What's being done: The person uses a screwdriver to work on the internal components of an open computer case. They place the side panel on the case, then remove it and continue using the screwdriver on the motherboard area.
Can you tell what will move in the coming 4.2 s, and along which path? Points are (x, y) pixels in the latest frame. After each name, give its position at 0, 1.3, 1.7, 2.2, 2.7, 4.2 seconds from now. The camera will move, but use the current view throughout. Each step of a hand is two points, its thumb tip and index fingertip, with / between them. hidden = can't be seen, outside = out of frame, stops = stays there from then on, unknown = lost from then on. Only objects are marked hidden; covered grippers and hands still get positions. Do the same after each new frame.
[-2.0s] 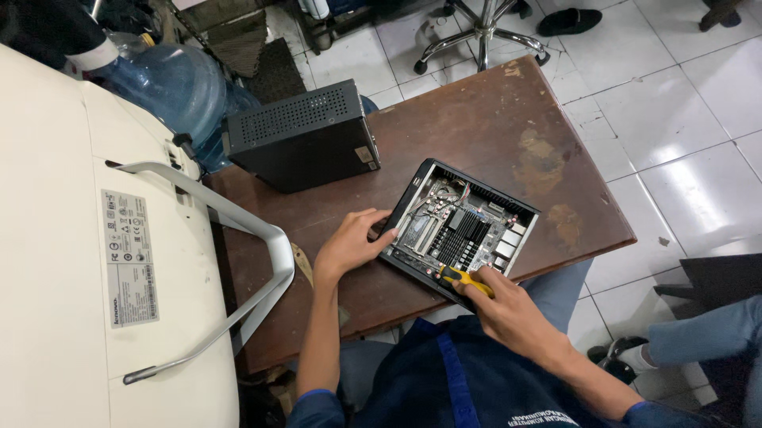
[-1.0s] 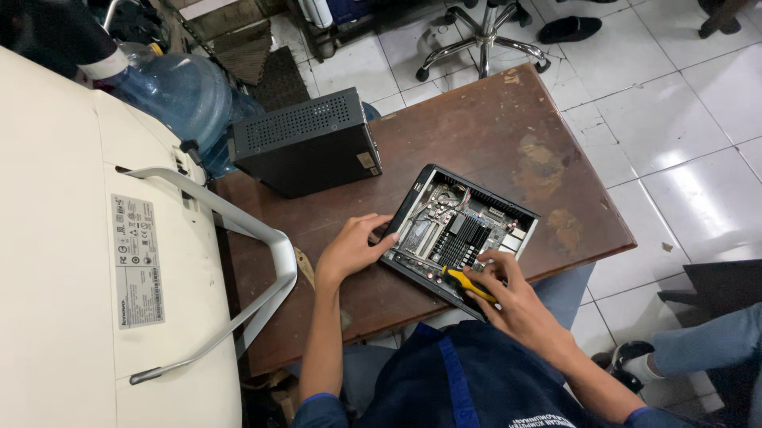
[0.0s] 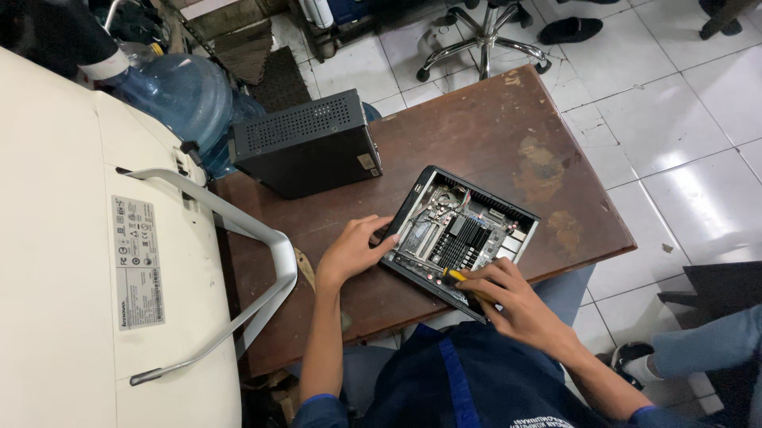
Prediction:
right hand: (478, 295)/(457, 287) (468, 294)/(461, 281) (473, 300)/(451, 279) (462, 293)/(467, 260) (482, 297)/(470, 259) (475, 301)/(461, 285)

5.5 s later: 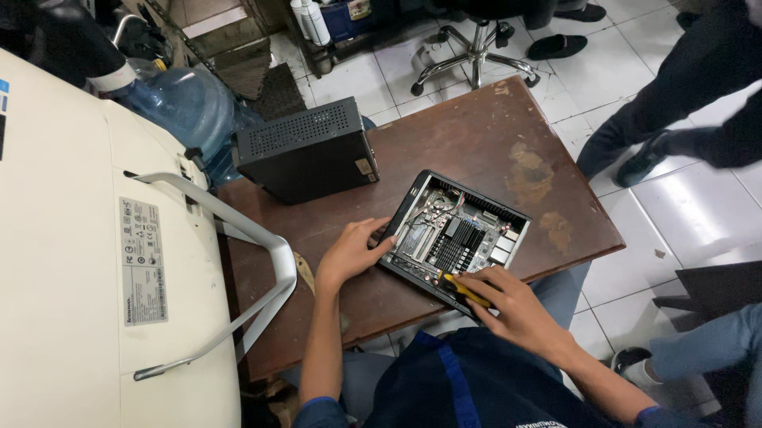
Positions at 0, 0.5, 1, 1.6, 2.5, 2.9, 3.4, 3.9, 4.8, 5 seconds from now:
right hand: (467, 301)/(454, 278) (475, 308)/(451, 285) (475, 292)/(468, 267) (481, 294)/(470, 268) (480, 296)/(480, 261) (493, 281)/(479, 269) (480, 293)/(476, 270) (488, 288)/(484, 268) (496, 290)/(493, 271) (496, 290)/(492, 270)

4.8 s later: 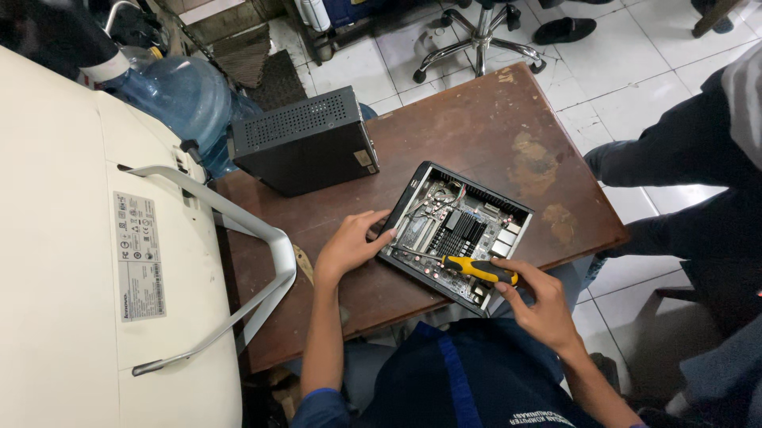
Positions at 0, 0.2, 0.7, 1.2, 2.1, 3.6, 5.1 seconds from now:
right hand: (497, 283)/(493, 264) (496, 283)/(493, 263) (493, 294)/(485, 282) (500, 297)/(487, 278) (496, 293)/(491, 281) (492, 287)/(479, 278) (495, 278)/(477, 269)

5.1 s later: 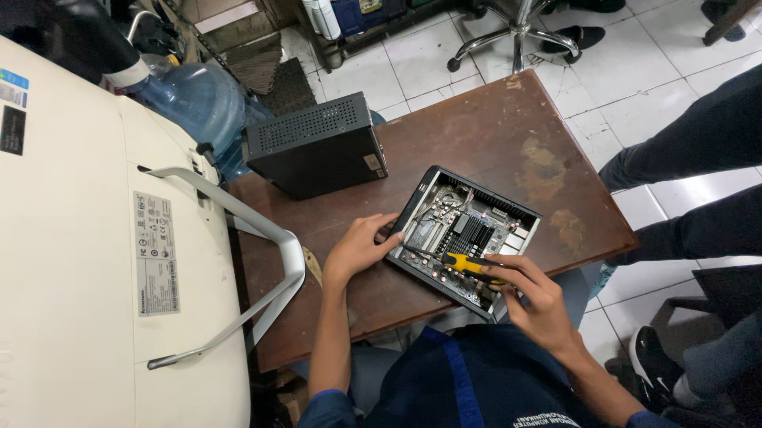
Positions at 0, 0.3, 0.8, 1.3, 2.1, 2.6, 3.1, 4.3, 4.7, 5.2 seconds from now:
yellow and black screwdriver: (461, 262) (458, 262) (464, 255) (458, 257) (453, 254) (458, 254) (508, 216) (584, 188) (556, 210) (504, 226)
right hand: (503, 281)/(485, 272) (502, 283)/(480, 272) (503, 272)/(491, 262) (495, 267)/(481, 260) (493, 261)/(474, 252) (504, 266)/(487, 259) (561, 241)/(560, 233) (625, 210)/(636, 206) (596, 241)/(603, 235) (532, 253)/(545, 244)

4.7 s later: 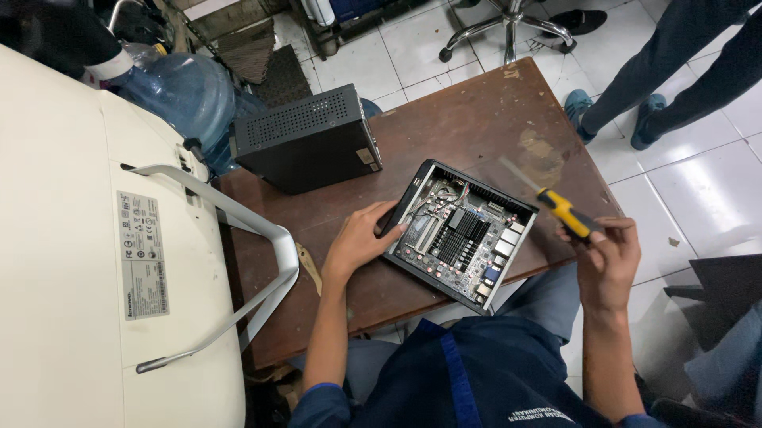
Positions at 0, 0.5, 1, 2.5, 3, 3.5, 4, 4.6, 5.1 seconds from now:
yellow and black screwdriver: (554, 203) (500, 220) (478, 228) (481, 232) (480, 232) (481, 231) (479, 230) (484, 220) (480, 213)
open computer case with motherboard: (458, 237) (460, 238) (440, 250) (443, 250) (442, 250) stops
left hand: (405, 225)/(401, 201) (409, 227)/(406, 203) (389, 233)/(389, 207) (385, 231)/(388, 211) (387, 229)/(387, 212) (388, 230)/(389, 212) (386, 230)/(387, 211) (387, 231)/(387, 211) (392, 238)/(392, 199)
right hand: (594, 235)/(602, 229) (529, 247)/(542, 238) (497, 252)/(508, 247) (500, 255)/(513, 257) (501, 254)/(513, 258) (502, 253)/(515, 258) (499, 256)/(511, 256) (510, 247)/(500, 240) (513, 233)/(509, 209)

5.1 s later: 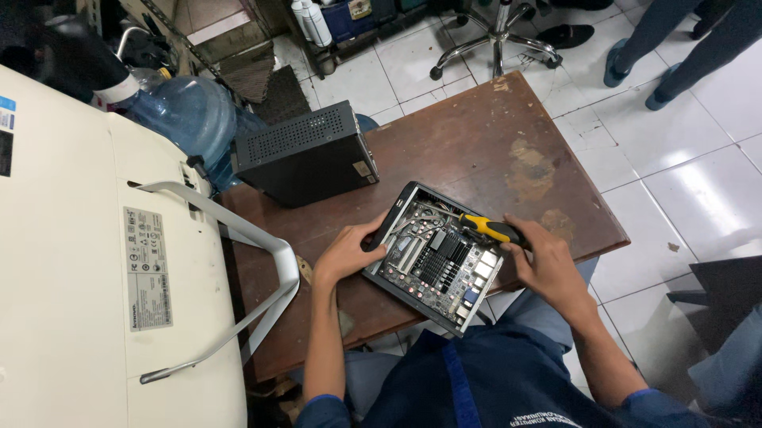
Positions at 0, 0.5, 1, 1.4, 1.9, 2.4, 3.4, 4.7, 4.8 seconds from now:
left hand: (391, 249)/(390, 211) (389, 253)/(390, 218) (388, 251)/(388, 216) (387, 252)/(388, 215) (388, 251)/(388, 216) (388, 252)/(390, 216) (390, 250)/(393, 212) (397, 234)/(398, 192) (399, 235)/(400, 193)
right hand: (508, 241)/(503, 218) (501, 255)/(493, 241) (497, 249)/(495, 224) (511, 242)/(494, 229) (505, 249)/(502, 226) (508, 239)/(497, 228) (519, 255)/(506, 236) (505, 244)/(501, 211) (505, 247)/(501, 217)

